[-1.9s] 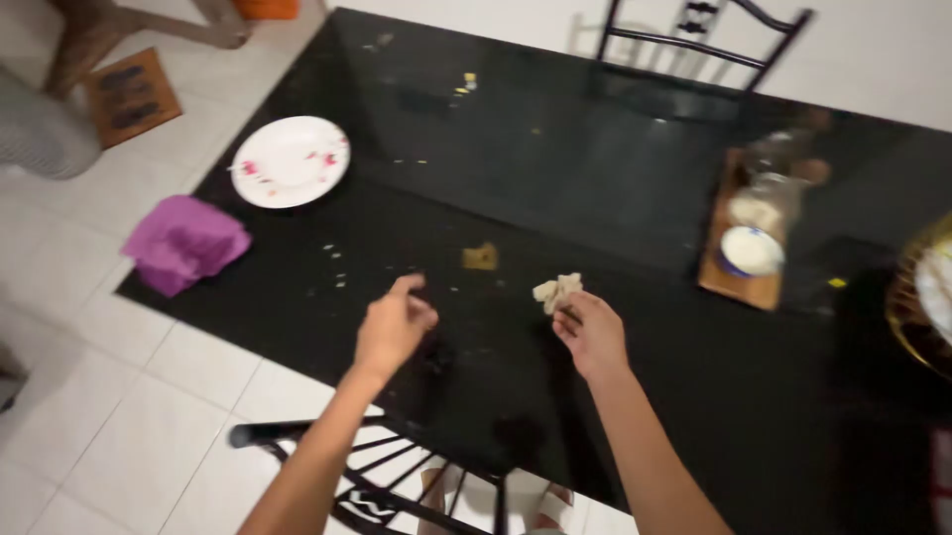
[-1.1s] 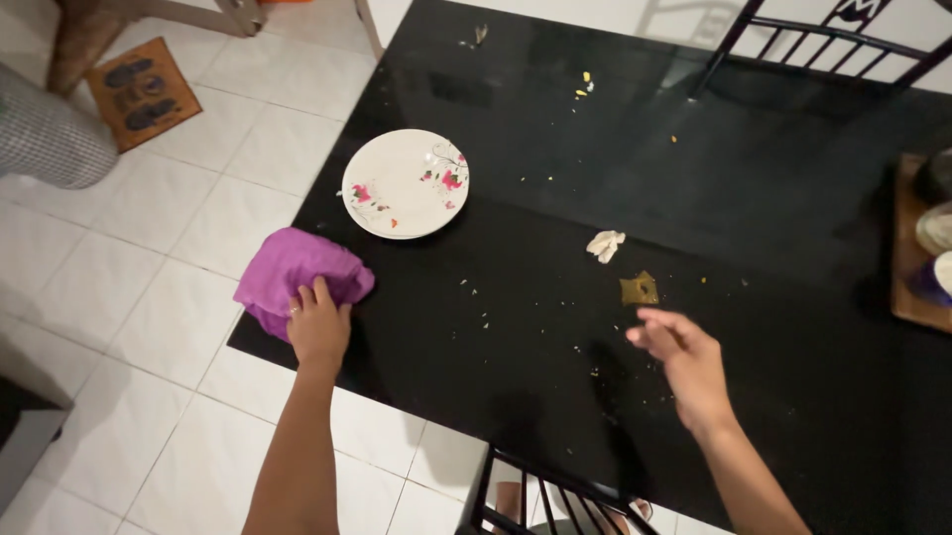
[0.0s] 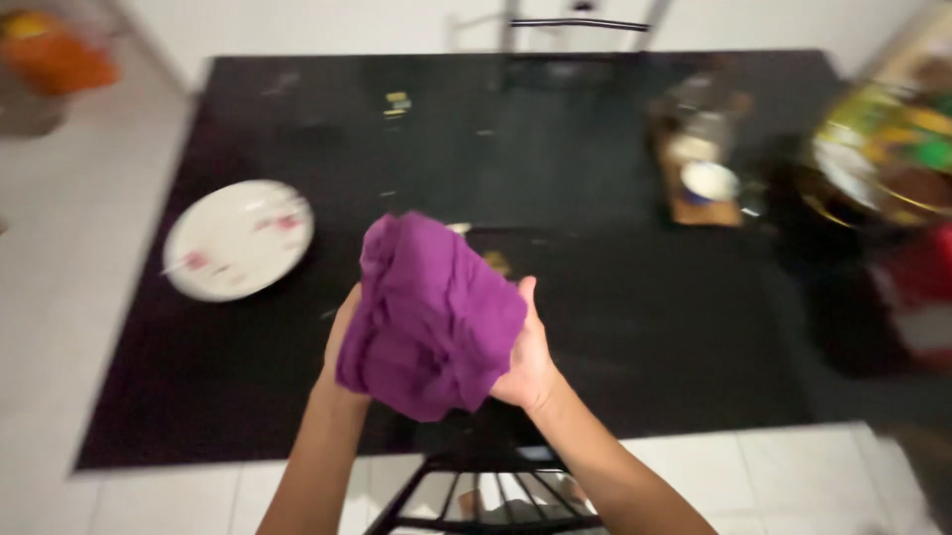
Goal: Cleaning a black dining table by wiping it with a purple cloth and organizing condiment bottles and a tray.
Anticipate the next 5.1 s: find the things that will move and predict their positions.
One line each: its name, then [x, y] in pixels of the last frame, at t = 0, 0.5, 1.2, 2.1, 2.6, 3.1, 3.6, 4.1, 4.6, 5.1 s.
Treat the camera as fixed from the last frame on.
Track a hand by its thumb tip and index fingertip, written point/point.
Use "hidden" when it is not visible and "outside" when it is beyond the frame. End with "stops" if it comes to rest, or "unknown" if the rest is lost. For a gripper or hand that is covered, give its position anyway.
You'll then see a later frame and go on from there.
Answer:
purple cloth: [428, 317] [943, 308] [868, 307] [914, 293] [609, 249] [807, 310] [721, 243] [695, 241] [758, 307] [720, 282]
left hand: [373, 280]/[400, 267] [648, 280]/[645, 268] [623, 297]/[620, 289] [629, 293]/[623, 283] [602, 300]/[593, 287] [660, 290]/[653, 279] [643, 292]/[636, 282] [641, 303]/[631, 293] [632, 300]/[623, 288] [633, 301]/[625, 288]
right hand: [535, 281]/[454, 284] outside [806, 313]/[846, 295] [890, 294]/[904, 283] [591, 258]/[596, 234] [783, 348]/[775, 323] [702, 269]/[693, 253] [670, 256]/[665, 239] [741, 334]/[724, 311] [717, 338]/[701, 290]

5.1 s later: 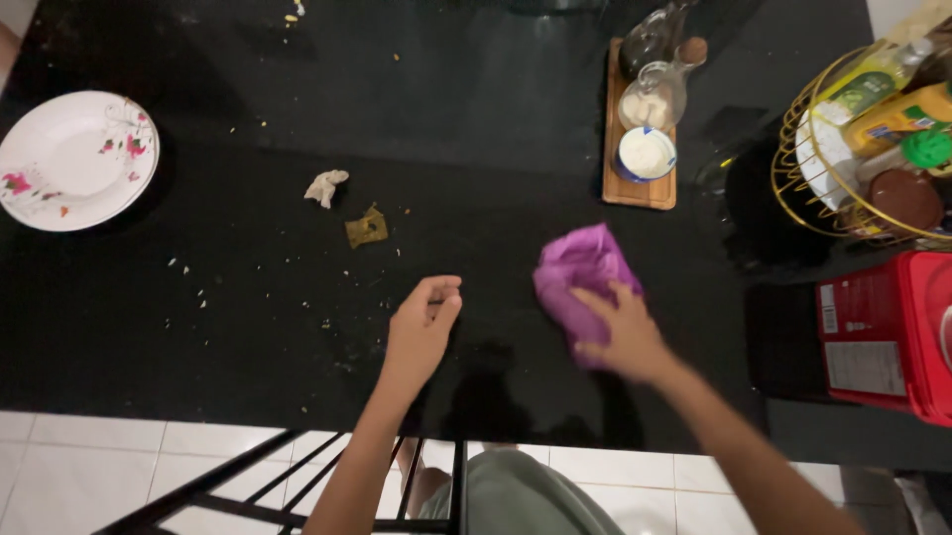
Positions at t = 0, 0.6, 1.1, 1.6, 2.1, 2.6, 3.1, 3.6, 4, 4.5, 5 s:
purple cloth: [588, 287] [592, 252] [589, 246] [647, 310] [646, 265] [647, 324] [634, 303] [637, 316] [602, 285] [612, 335] [621, 316]
left hand: [455, 298]/[456, 280] [458, 301]/[459, 284] [461, 306]/[461, 290] [470, 310]/[470, 293] [468, 314]/[468, 297] [465, 314]/[464, 299] [461, 315]/[459, 298] [465, 318]/[463, 300] [491, 304]/[490, 286] [576, 361]/[570, 306] [565, 302]/[565, 266]
right hand: [576, 349]/[574, 289] [579, 297]/[576, 248] [570, 273]/[577, 226] [627, 333]/[656, 286] [575, 263]/[571, 250] [607, 374]/[583, 334] [572, 310]/[584, 268] [575, 304]/[593, 268] [567, 274]/[590, 231] [593, 360]/[598, 312] [594, 312]/[590, 267]

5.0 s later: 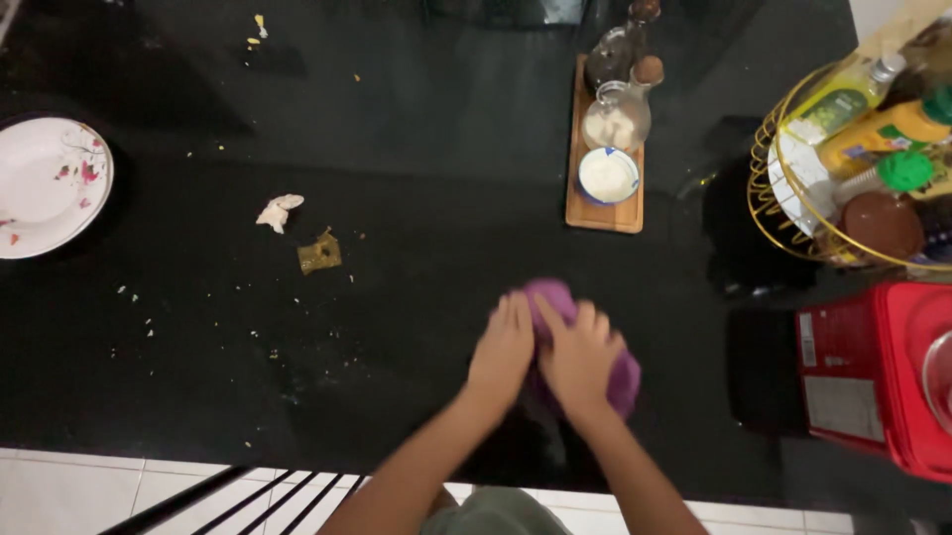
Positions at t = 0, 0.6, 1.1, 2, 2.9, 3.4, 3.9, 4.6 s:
purple cloth: [576, 346] [577, 373] [566, 321] [534, 365] [511, 361] [494, 343] [503, 355] [671, 367]
left hand: [519, 333]/[517, 295] [541, 381]/[542, 342] [522, 297]/[523, 267] [452, 377]/[455, 354] [433, 368]/[436, 345] [432, 369]/[431, 346] [428, 370]/[429, 348] [453, 364]/[454, 341]
right hand: [548, 343]/[541, 297] [570, 389]/[565, 343] [553, 306]/[550, 266] [486, 343]/[483, 323] [478, 331]/[463, 324] [458, 300]/[450, 290] [474, 318]/[462, 306] [656, 364]/[698, 321]

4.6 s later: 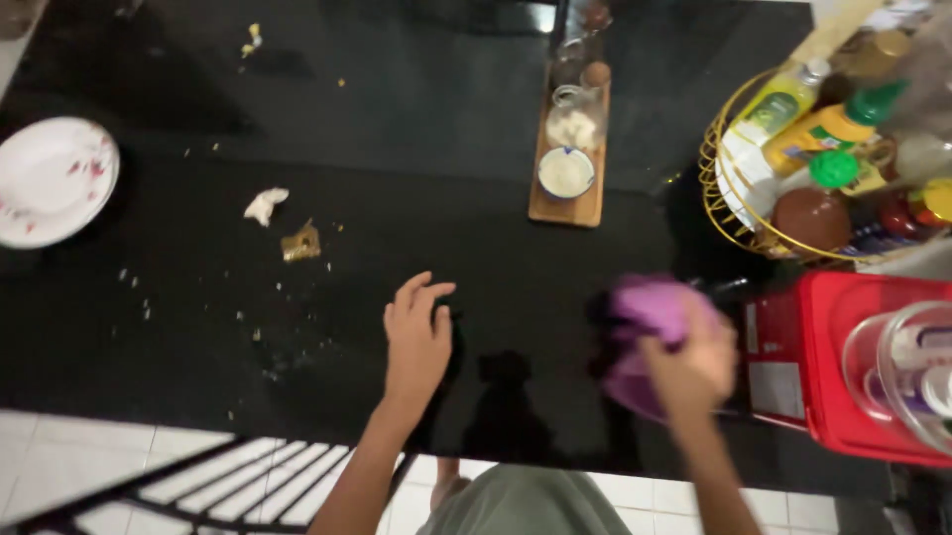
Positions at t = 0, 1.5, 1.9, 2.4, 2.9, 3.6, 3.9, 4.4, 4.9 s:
purple cloth: [659, 342] [447, 369] [675, 414] [519, 429] [174, 330] [686, 339] [440, 241] [691, 317] [485, 259]
left hand: [445, 309]/[447, 288] [373, 322]/[379, 300] [356, 320]/[358, 299] [232, 329]/[234, 305] [91, 318]/[95, 292] [336, 284]/[344, 266] [356, 287]/[357, 263] [377, 290]/[381, 268] [599, 226]/[585, 180]
right hand: [645, 338]/[690, 298] [435, 362]/[458, 322] [694, 408]/[712, 375] [506, 438]/[540, 405] [168, 330]/[195, 292] [682, 310]/[733, 316] [418, 225]/[449, 198] [693, 299]/[699, 280] [482, 272]/[484, 230]

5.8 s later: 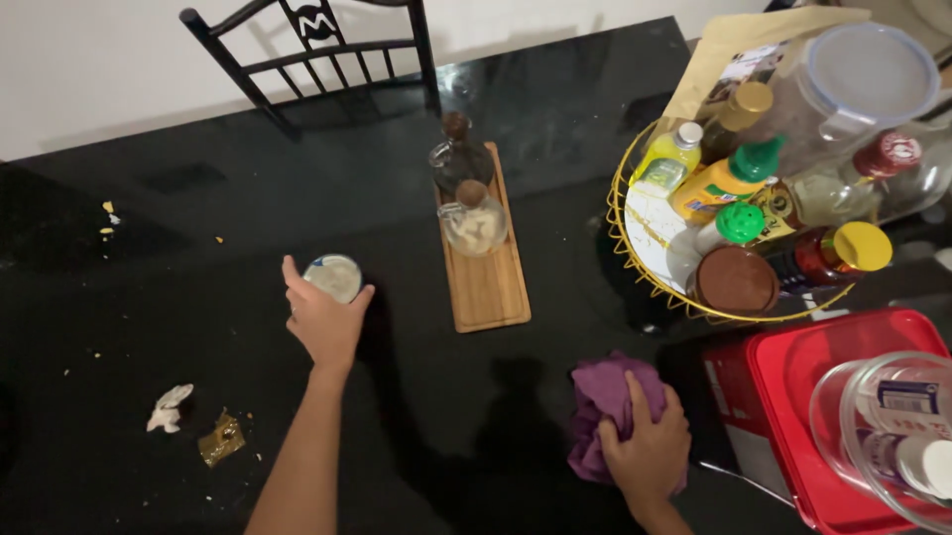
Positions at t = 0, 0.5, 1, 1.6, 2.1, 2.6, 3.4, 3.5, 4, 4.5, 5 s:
purple cloth: [620, 419] [619, 419] [615, 416] [625, 403] [501, 279] [616, 354] [463, 336] [467, 339] [488, 366] [475, 364] [469, 366]
small blue and white bowl: [333, 279] [312, 288] stops
wooden tray with glass cruets: [480, 238] [480, 238] [463, 260] [389, 414] [309, 462] [296, 436] stops
gold wire basket of condiment bottles: [744, 218] [744, 218] [744, 218] [744, 218] [744, 218] [744, 218] [741, 237] [744, 242] [588, 217] [401, 149] [313, 130]
left hand: [370, 287]/[287, 257] [519, 273]/[435, 242] [507, 298]/[422, 256] [434, 465]/[341, 430] [366, 513]/[278, 508] unknown
right hand: [605, 420]/[631, 375] [604, 420]/[627, 376] [604, 419]/[627, 376] [609, 393]/[645, 351] [477, 274]/[513, 238] [603, 338]/[633, 315] [457, 360]/[458, 301] [461, 359]/[464, 301] [467, 370]/[475, 327] [461, 370]/[465, 317] [455, 369]/[459, 316]

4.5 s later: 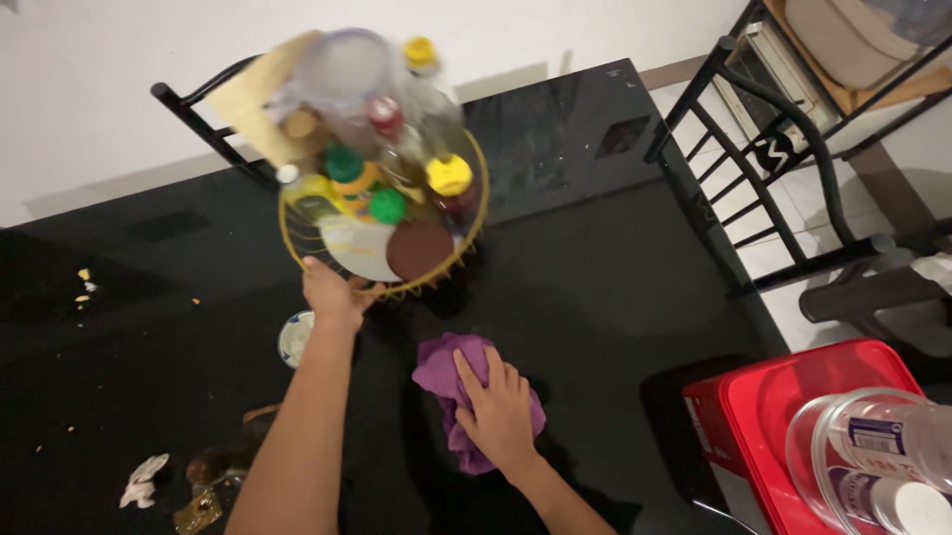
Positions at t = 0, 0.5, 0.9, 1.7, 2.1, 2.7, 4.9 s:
purple cloth: [473, 398] [468, 401] [475, 405] [707, 281] [545, 275] [698, 254] [632, 91]
gold wire basket of condiment bottles: [385, 201] [303, 194] [293, 194] stops
left hand: [310, 256]/[327, 255] [263, 267]/[278, 277] [349, 292]/[338, 297] [457, 336]/[394, 286] stops
right hand: [461, 406]/[459, 353] [454, 405]/[453, 353] [460, 403]/[460, 351] [711, 258]/[767, 246] [524, 278]/[542, 244] [687, 235]/[733, 211] [601, 108]/[615, 82]

